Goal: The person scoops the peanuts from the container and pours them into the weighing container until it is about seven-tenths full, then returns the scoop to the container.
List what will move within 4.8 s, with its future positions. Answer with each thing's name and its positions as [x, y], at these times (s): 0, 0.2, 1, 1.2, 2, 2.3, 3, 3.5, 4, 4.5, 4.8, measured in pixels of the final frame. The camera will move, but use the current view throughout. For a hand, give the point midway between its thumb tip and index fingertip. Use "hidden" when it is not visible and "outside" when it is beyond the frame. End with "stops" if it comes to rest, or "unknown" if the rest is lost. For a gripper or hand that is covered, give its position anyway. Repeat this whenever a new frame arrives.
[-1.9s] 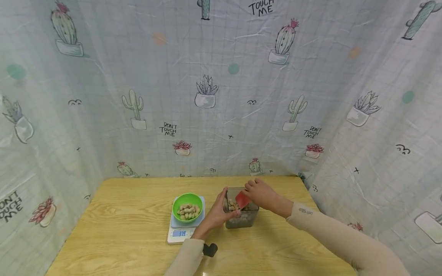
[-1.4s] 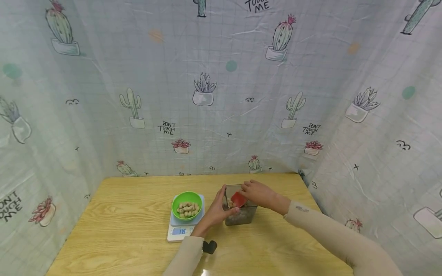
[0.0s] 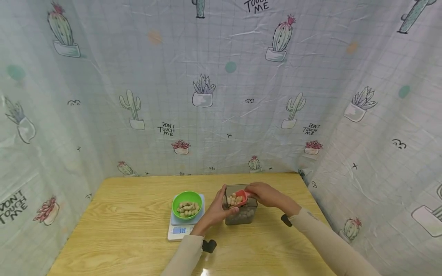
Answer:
red plastic scoop: [240, 198] [241, 197] [246, 194] [246, 192] [246, 181] [240, 179] [219, 182] [205, 190] [200, 198] [198, 196] [199, 192]
right hand: [245, 196] [247, 196] [252, 195] [253, 194] [253, 182] [247, 179] [226, 183] [212, 189] [207, 197] [204, 191] [204, 186]

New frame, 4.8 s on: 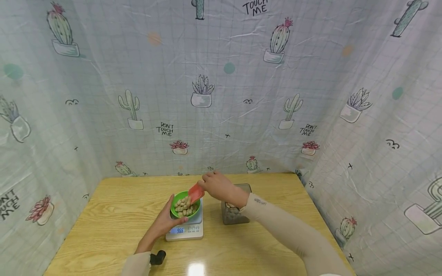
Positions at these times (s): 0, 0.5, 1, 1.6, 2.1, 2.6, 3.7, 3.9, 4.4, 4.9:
red plastic scoop: [197, 192] [200, 186] [209, 185] [230, 182] [244, 184] [243, 191] [234, 198] [233, 199] [236, 202] [237, 198]
left hand: [178, 206] [178, 204] [177, 196] [196, 188] [223, 190] [229, 195] stops
right hand: [202, 187] [207, 185] [217, 185] [238, 184] [253, 186] [251, 191] [237, 198] [237, 201] [239, 201] [241, 195]

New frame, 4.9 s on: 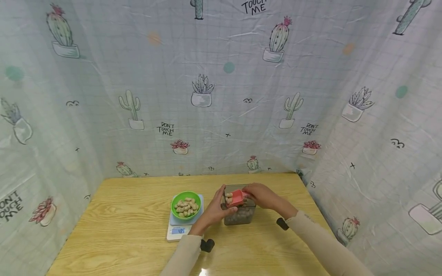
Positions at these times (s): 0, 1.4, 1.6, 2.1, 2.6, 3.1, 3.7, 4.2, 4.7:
red plastic scoop: [238, 198] [244, 191] [245, 188] [238, 183] [221, 185] [206, 191] [196, 194] [200, 189] [221, 182]
right hand: [241, 196] [252, 192] [253, 189] [246, 184] [227, 186] [215, 190] [202, 192] [207, 186] [229, 183]

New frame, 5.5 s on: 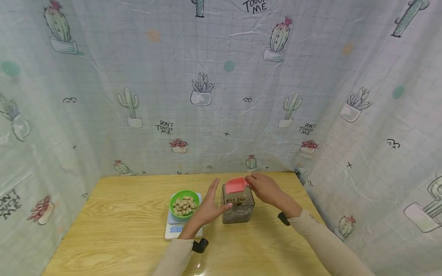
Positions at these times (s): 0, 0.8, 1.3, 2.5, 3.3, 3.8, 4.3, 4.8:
red plastic scoop: [237, 185] [240, 193] [237, 198] [239, 195] [241, 187] [236, 183] [222, 183] [206, 190]
left hand: [224, 190] [228, 193] [229, 194] [229, 194] [228, 191] [219, 185] [195, 185] [182, 196]
right hand: [246, 186] [243, 189] [238, 197] [246, 194] [250, 188] [244, 183] [229, 184] [214, 190]

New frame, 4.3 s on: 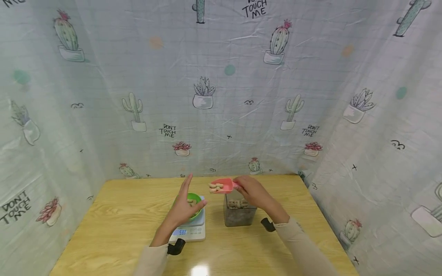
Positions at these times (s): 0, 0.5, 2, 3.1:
red plastic scoop: [224, 186] [208, 193] [217, 186] [240, 198]
left hand: [197, 187] [184, 198] [180, 205] [190, 195]
right hand: [231, 186] [215, 193] [225, 186] [246, 197]

